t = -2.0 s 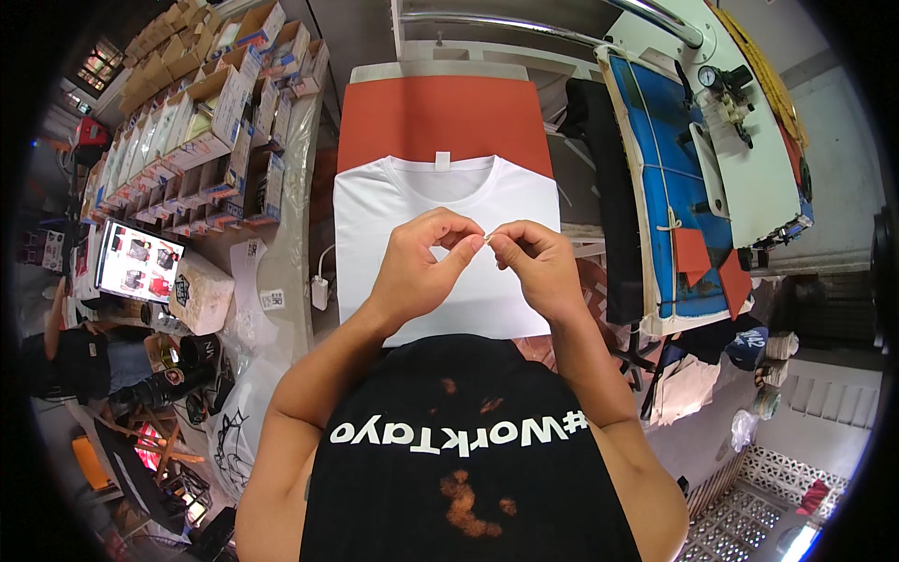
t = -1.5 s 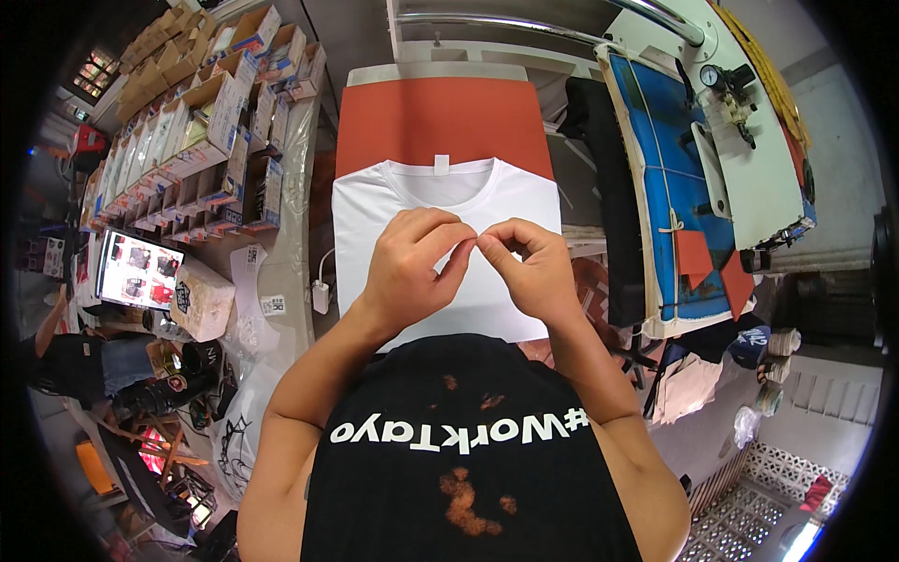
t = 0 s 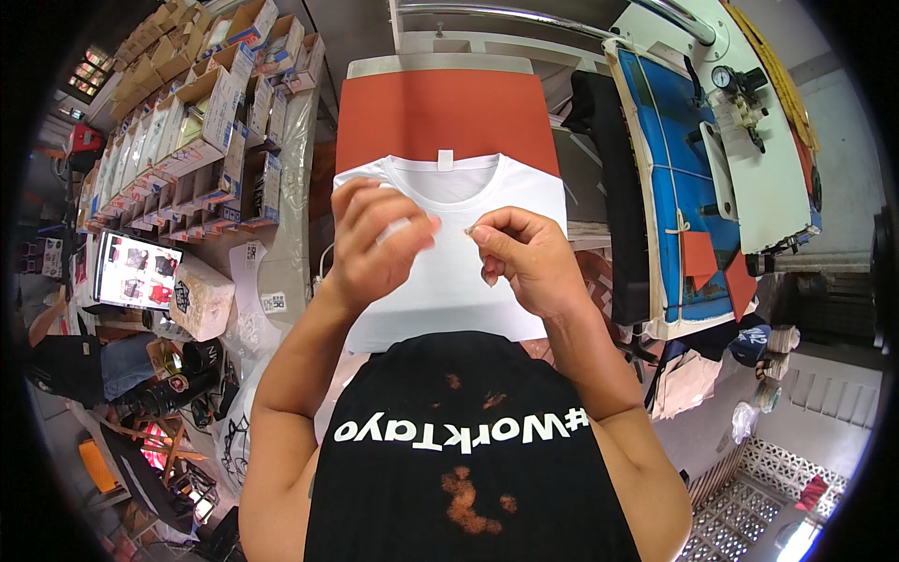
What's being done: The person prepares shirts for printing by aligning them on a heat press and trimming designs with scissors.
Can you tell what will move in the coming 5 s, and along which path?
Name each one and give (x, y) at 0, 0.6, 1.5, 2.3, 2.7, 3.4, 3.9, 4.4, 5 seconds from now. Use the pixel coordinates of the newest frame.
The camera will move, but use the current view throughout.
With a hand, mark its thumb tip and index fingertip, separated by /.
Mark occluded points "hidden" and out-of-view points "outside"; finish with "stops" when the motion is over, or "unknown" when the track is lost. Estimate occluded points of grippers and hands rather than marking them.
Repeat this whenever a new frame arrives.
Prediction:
white T-shirt: (447, 267) (447, 267) (447, 267) (445, 255) (446, 254) (443, 260) (436, 261) (462, 244) (462, 244)
tiny size label transfer: (469, 232) (464, 227) (461, 219) (401, 188) hidden hidden hidden hidden hidden
small red square pad: (697, 253) (697, 253) (697, 253) (697, 253) (697, 253) (697, 253) (697, 253) (695, 251) (458, 269)
left hand: (429, 228)/(429, 226) (454, 227)/(453, 225) (451, 222)/(450, 206) (391, 185)/(395, 192) (421, 161)/(421, 166) (444, 164)/(441, 168) (433, 168)/(421, 173) (290, 264)/(291, 265) (450, 259)/(452, 226)
right hand: (476, 231)/(472, 238) (473, 225)/(470, 222) (470, 224)/(474, 223) (467, 177)/(456, 172) (461, 190)/(454, 182) (466, 202)/(451, 186) (463, 202)/(450, 188) (699, 266)/(717, 259) (471, 268)/(474, 256)

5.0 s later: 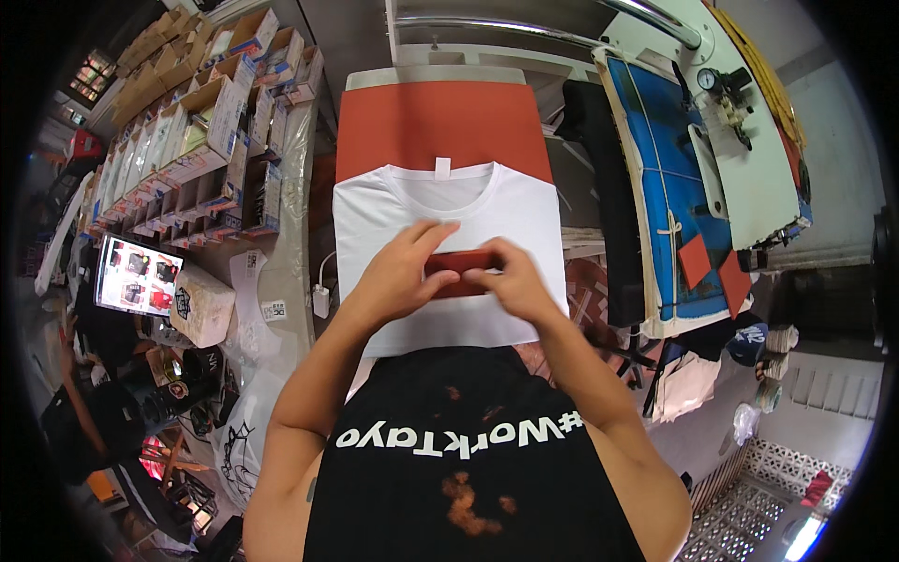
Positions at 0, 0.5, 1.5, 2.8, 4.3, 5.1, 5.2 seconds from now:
white T-shirt: (457, 239) (446, 267) stops
small red square pad: (458, 273) (386, 216) hidden hidden hidden hidden hidden
left hand: (450, 262)/(452, 230) (377, 215)/(378, 204) (420, 171)/(421, 160) (424, 218)/(426, 178) (92, 200)/(91, 200) (102, 174)/(98, 180) (98, 176)/(96, 182)
right hand: (470, 272)/(473, 260) (458, 185)/(470, 163) (462, 175)/(464, 170) (464, 196)/(467, 179) (459, 209)/(459, 180) stops

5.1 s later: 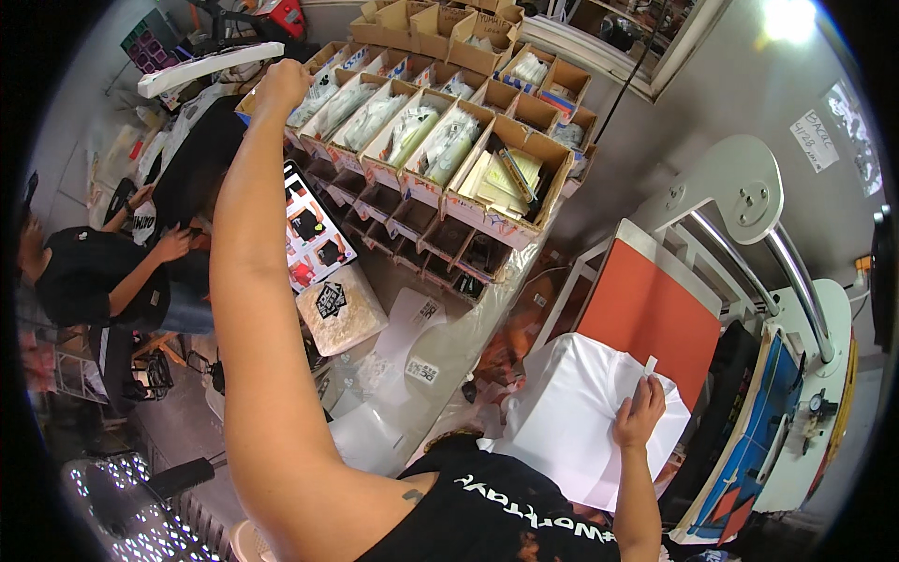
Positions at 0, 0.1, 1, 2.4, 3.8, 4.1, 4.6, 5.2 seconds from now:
heart logo neck label transfer: hidden hidden (618, 417) (640, 388) (642, 394) (642, 394) (642, 394) hidden
heat press head with blue plate: (773, 436) (773, 436) (773, 436) (773, 436) (762, 442) (757, 436) (709, 430) (670, 381)
left hand: (311, 77)/(301, 78) (306, 75)/(297, 77) (598, 412)/(596, 413) (614, 404)/(625, 395) (464, 402)/(469, 395) (461, 424)/(466, 417) (434, 439)/(436, 433) (466, 493)/(470, 489)
right hand: (628, 402)/(643, 381) (628, 400)/(644, 380) (636, 420)/(629, 418) (629, 412)/(636, 401) (754, 504)/(755, 509) (752, 496)/(753, 502) (701, 501)/(760, 507) (671, 493)/(734, 495)

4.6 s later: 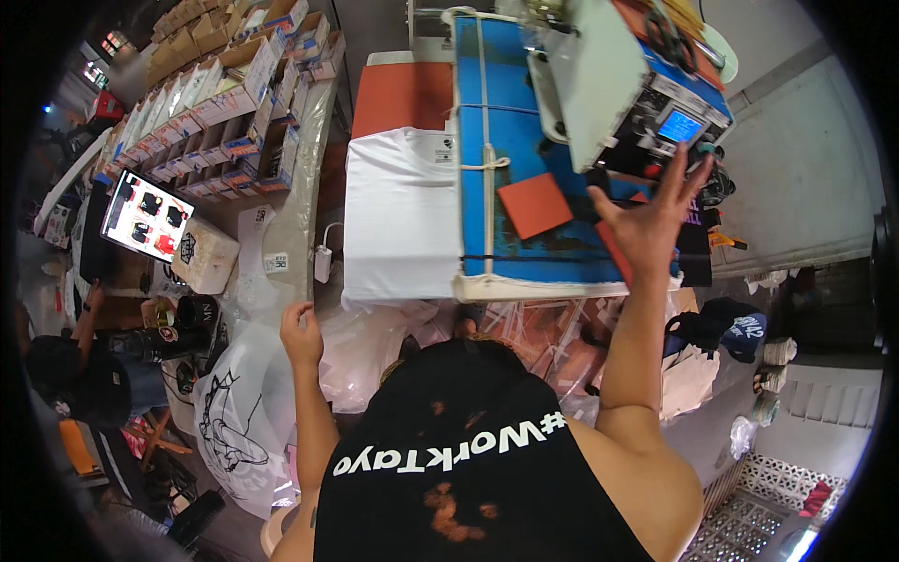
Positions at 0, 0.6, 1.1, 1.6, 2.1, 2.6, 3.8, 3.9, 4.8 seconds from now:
heat press head with blue plate: (562, 140) (451, 137) (521, 173) stops
black T-shirt with rainbow Pickleball print: (694, 232) (694, 232) (649, 186) (708, 221) (641, 530) outside outside stops
black Pickleball Mode T-shirt: hidden hidden hidden hidden outside outside outside outside (505, 553)
translucent transfer film sheet: hidden hidden hidden hidden outside hidden outside outside (377, 497)
left hand: (307, 314)/(308, 307) (361, 351)/(362, 344) (573, 338)/(570, 333) (623, 272)/(622, 268) outside outside (558, 543)/(554, 557) (559, 542)/(555, 555) outside
right hand: (595, 190)/(679, 138) (496, 175)/(566, 106) (706, 255)/(713, 252) (751, 243)/(739, 231) (780, 469)/(764, 489) outside outside outside (416, 548)/(421, 543)

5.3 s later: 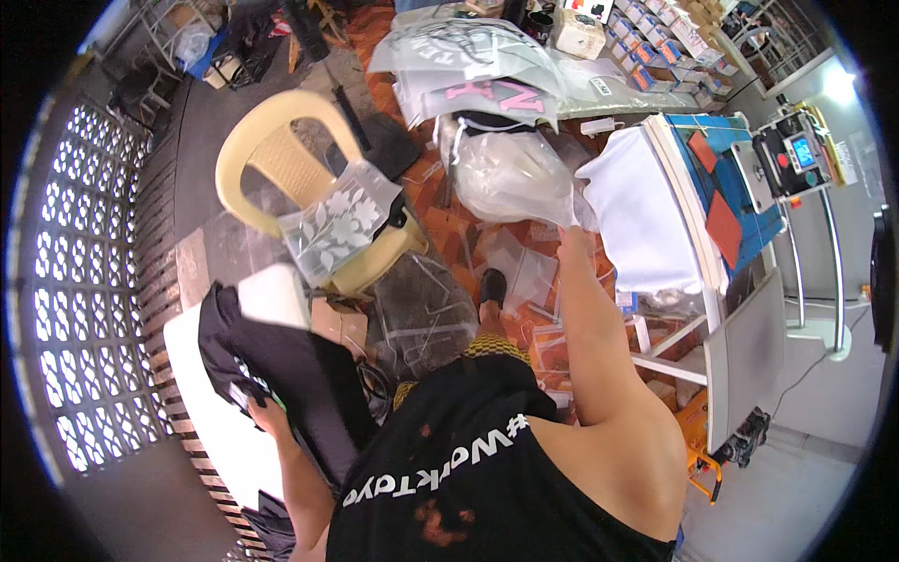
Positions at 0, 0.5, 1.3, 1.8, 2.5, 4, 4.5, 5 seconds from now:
heat press head with blue plate: (744, 176) (744, 176) (744, 176) (744, 176) (744, 176) (750, 192) (770, 280) (765, 346)
black Pickleball Mode T-shirt: (288, 379) (393, 337) (576, 362) (697, 367) (661, 330) (677, 329) stops
left hand: (265, 400)/(254, 397) (444, 364)/(448, 347) (549, 296)/(556, 288) (792, 283)/(799, 273) (770, 241)/(765, 238) (762, 226)/(759, 198) (754, 198)/(758, 196) (699, 157)/(700, 156)
right hand: (567, 221)/(570, 224) (473, 232)/(466, 207) (640, 445)/(649, 435) (777, 471)/(776, 469) (774, 378)/(770, 377) (713, 392)/(715, 390) (800, 324)/(816, 343) (792, 412)/(793, 422)

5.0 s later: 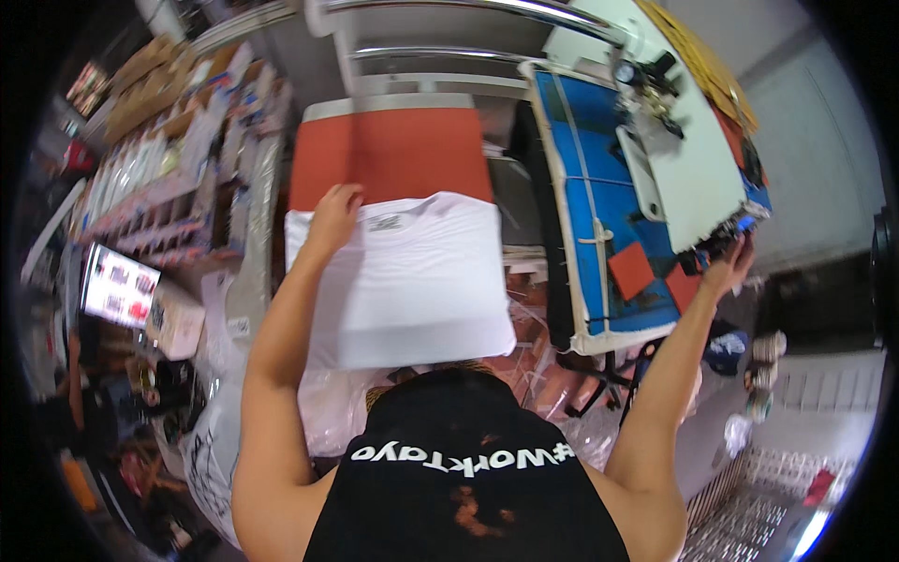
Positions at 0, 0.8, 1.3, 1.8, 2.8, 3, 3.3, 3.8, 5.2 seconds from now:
white T-shirt: (407, 281) (407, 281) (407, 281) (377, 280) (379, 222) (381, 211) (380, 206) (383, 228) (373, 239)
heat press head with blue plate: (635, 183) (613, 201) (618, 199) (644, 188) stops
left hand: (356, 200)/(355, 191) (389, 150)/(391, 144) (484, 245)/(490, 240) (289, 236)/(286, 230) (277, 135)/(277, 136) (279, 121)/(280, 122) (288, 113)/(284, 108) (289, 329)/(295, 330) (283, 328)/(295, 326)
right hand: (740, 239)/(747, 232) (734, 231)/(748, 226) (728, 246)/(742, 238) (499, 217)/(508, 208) (500, 112)/(499, 116) (496, 99)/(495, 100) (481, 98)/(487, 92) (514, 300)/(501, 307) (530, 302)/(518, 303)

